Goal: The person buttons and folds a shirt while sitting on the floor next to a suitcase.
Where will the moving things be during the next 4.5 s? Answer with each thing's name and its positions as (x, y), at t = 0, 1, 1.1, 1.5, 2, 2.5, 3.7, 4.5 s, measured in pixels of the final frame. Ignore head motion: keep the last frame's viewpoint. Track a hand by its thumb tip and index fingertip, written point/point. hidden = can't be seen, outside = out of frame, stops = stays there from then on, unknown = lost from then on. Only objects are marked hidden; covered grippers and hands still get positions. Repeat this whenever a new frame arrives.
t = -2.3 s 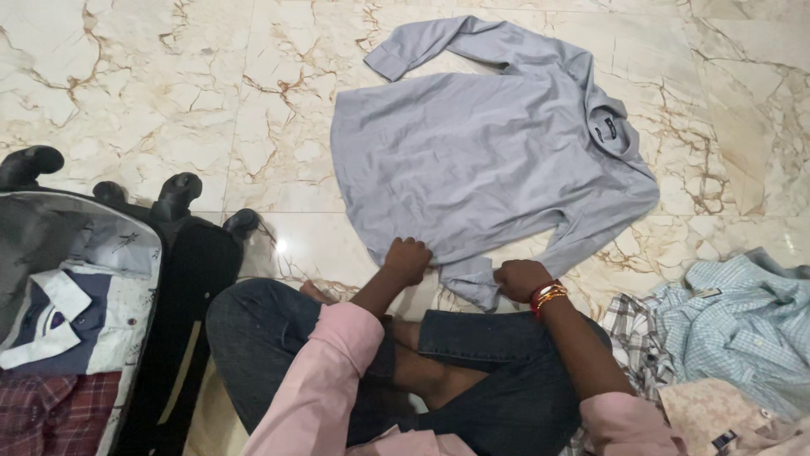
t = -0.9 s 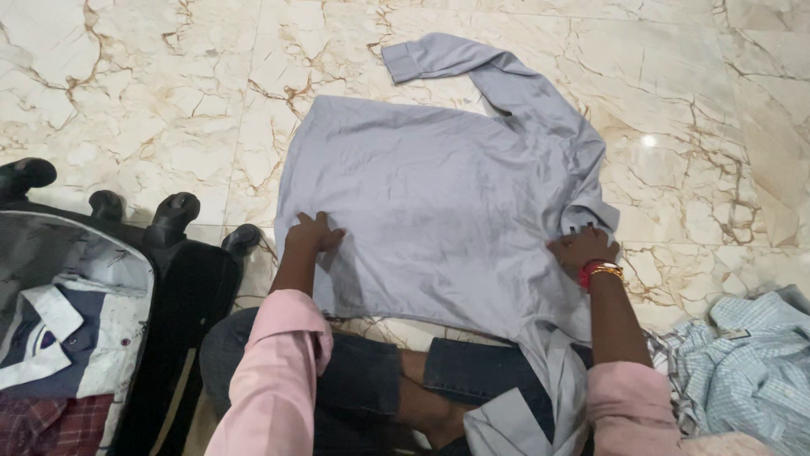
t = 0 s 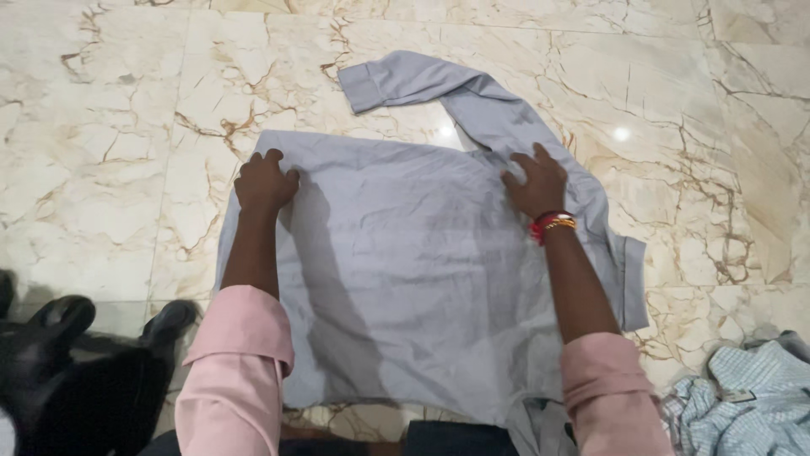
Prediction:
light grey-blue long-sleeved shirt: (424, 260) (428, 253) (429, 253) (429, 256) (427, 263) (428, 272) (422, 297) (424, 292)
left hand: (295, 176)/(275, 160) (298, 144)/(273, 131) (302, 138)/(276, 132) (266, 141)/(261, 145) (349, 198)/(331, 165) (401, 246)/(385, 208) (355, 322)/(323, 291) (350, 406)/(338, 315)
right hand: (507, 176)/(517, 157) (459, 183)/(477, 155) (451, 188)/(468, 161) (440, 192)/(458, 160) (453, 205)/(470, 178) (436, 237)/(455, 209) (509, 336)/(542, 326) (490, 412)/(510, 333)

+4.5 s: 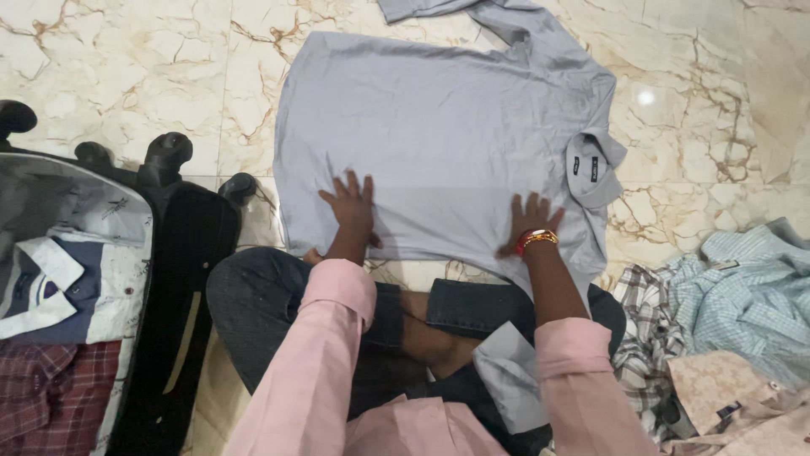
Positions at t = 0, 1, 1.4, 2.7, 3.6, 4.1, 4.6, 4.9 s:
light grey-blue long-sleeved shirt: (443, 152) (459, 160) (452, 160) (451, 158) (468, 155) stops
left hand: (380, 249)/(370, 173) (410, 265)/(408, 222) (424, 274)/(426, 249) (412, 261)/(415, 257) (402, 248)/(400, 243) (419, 260)/(423, 257) (431, 247)/(434, 238) (401, 239)/(402, 239)
right hand: (497, 257)/(516, 194) (596, 194)/(631, 181) (514, 266)/(519, 237) (615, 179)/(619, 183) (522, 253)/(525, 223) (497, 277)/(496, 268) (501, 264)/(501, 259) (514, 258)/(507, 252)

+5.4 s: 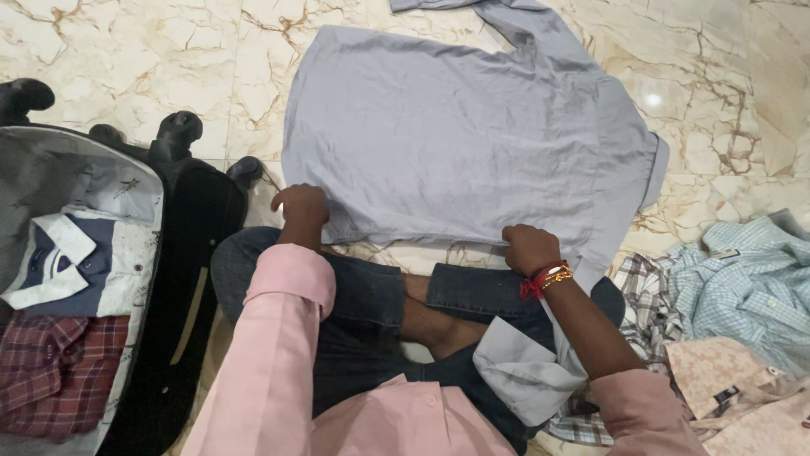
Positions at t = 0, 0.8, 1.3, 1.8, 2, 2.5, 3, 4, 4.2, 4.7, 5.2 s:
light grey-blue long-sleeved shirt: (463, 142) (461, 140) (450, 141) (461, 142) (456, 138) (445, 150) (446, 125) (446, 122) (443, 124) (444, 128) (449, 122)
left hand: (322, 214)/(315, 207) (315, 230)/(304, 233) (288, 230)/(296, 225) (287, 230)/(297, 219) (281, 223)/(294, 215) (258, 223)/(266, 223) (275, 165)/(273, 156) (296, 108)/(290, 100) (295, 140)/(279, 116) (286, 147)/(279, 142) (285, 142)/(279, 141)
right hand: (513, 249)/(506, 241) (510, 251)/(508, 242) (525, 349)/(521, 310) (560, 408)/(546, 364) (601, 414)/(597, 384) (685, 378)/(685, 356) (743, 182)/(737, 167) (619, 66)/(617, 63) (588, 96)/(606, 86) (543, 180)/(573, 167) (616, 161)/(618, 150)

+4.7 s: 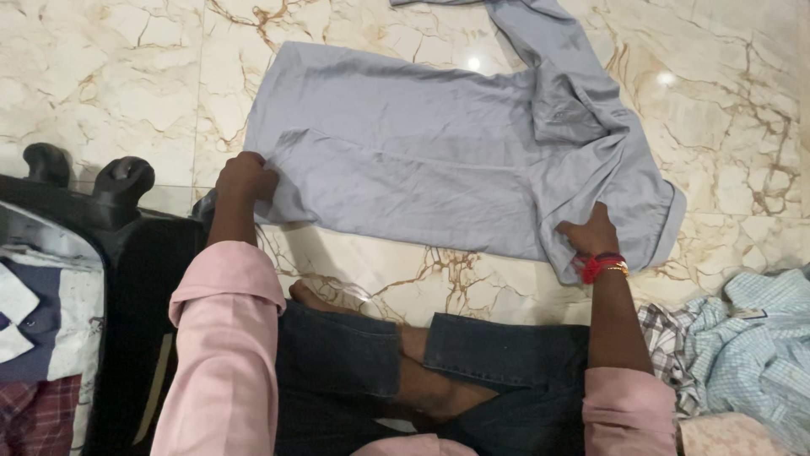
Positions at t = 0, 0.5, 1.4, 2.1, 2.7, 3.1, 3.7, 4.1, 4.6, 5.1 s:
light grey-blue long-sleeved shirt: (456, 160) (463, 155) (465, 153) (466, 148) (469, 150) (471, 152) (462, 150) stops
left hand: (271, 175)/(262, 166) (269, 170)/(263, 165) (292, 134)/(285, 131) (281, 112)/(281, 118) (275, 166)/(261, 153) (262, 193)/(251, 180) (243, 181)/(240, 174) (252, 188)/(236, 176) (289, 159)/(260, 143) (319, 155)/(321, 127)
right hand: (562, 225)/(597, 208) (646, 209)/(650, 196) (630, 147)/(632, 139) (653, 89)/(652, 97) (605, 165)/(638, 150) (595, 228)/(613, 226) (631, 221)/(628, 230) (626, 219)/(634, 227) (612, 176)/(629, 173) (648, 118)/(649, 118)

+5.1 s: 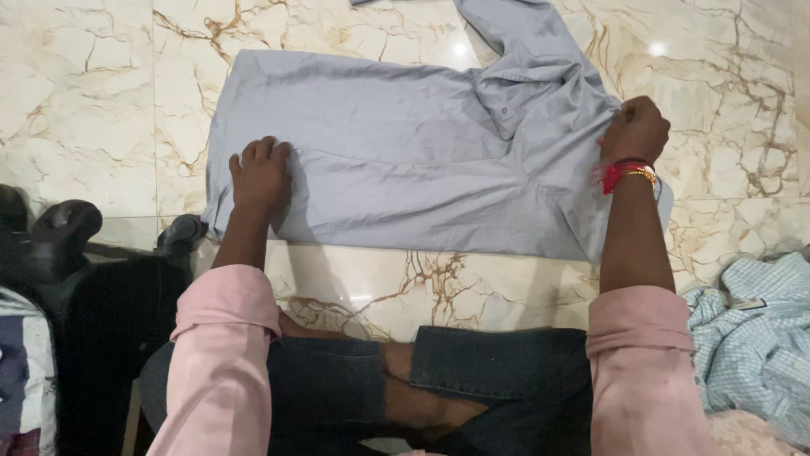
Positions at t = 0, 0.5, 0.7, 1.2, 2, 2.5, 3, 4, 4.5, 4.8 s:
left hand: (286, 177)/(286, 148) (284, 178)/(280, 145) (274, 171)/(252, 146) (241, 161)/(236, 165) (371, 192)/(365, 154) (388, 206)/(371, 168) (339, 184)/(301, 156) (330, 178)/(295, 153) (376, 190)/(351, 154) (289, 170)/(245, 148)
right hand: (618, 117)/(619, 117) (581, 158)/(600, 146) (602, 191)/(620, 181) (614, 205)/(617, 206) (418, 202)/(423, 180) (400, 207)/(421, 177) (482, 208)/(517, 197) (524, 196)/(574, 186) (484, 197)/(512, 175) (546, 196)/(583, 187)

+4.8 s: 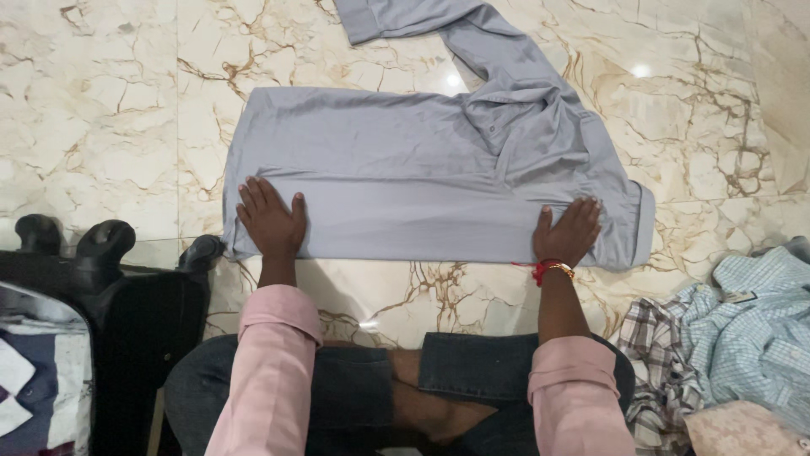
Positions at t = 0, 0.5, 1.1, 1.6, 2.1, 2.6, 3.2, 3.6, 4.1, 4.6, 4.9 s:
light grey-blue long-sleeved shirt: (430, 175) (426, 176) (423, 180) (442, 190) (442, 203) (440, 199) (446, 200) (449, 200) (450, 198) (447, 185) (446, 188)
left hand: (300, 196)/(259, 178) (290, 197)/(246, 184) (286, 197)/(249, 185) (456, 146)/(464, 149) (494, 125)/(503, 107) (554, 174)/(546, 177) (552, 146)/(581, 128) (569, 86)/(572, 68) (642, 185)/(624, 70) (620, 171)/(625, 155) (608, 199)/(639, 173)
right hand: (547, 210)/(583, 198) (518, 155)/(541, 130) (516, 103)/(518, 81) (575, 79)/(568, 58) (522, 210)/(502, 200) (520, 200)/(520, 173) (606, 105)/(613, 86) (615, 97)/(605, 105) (626, 109)/(604, 76) (612, 129)/(584, 122) (600, 155)/(590, 142)

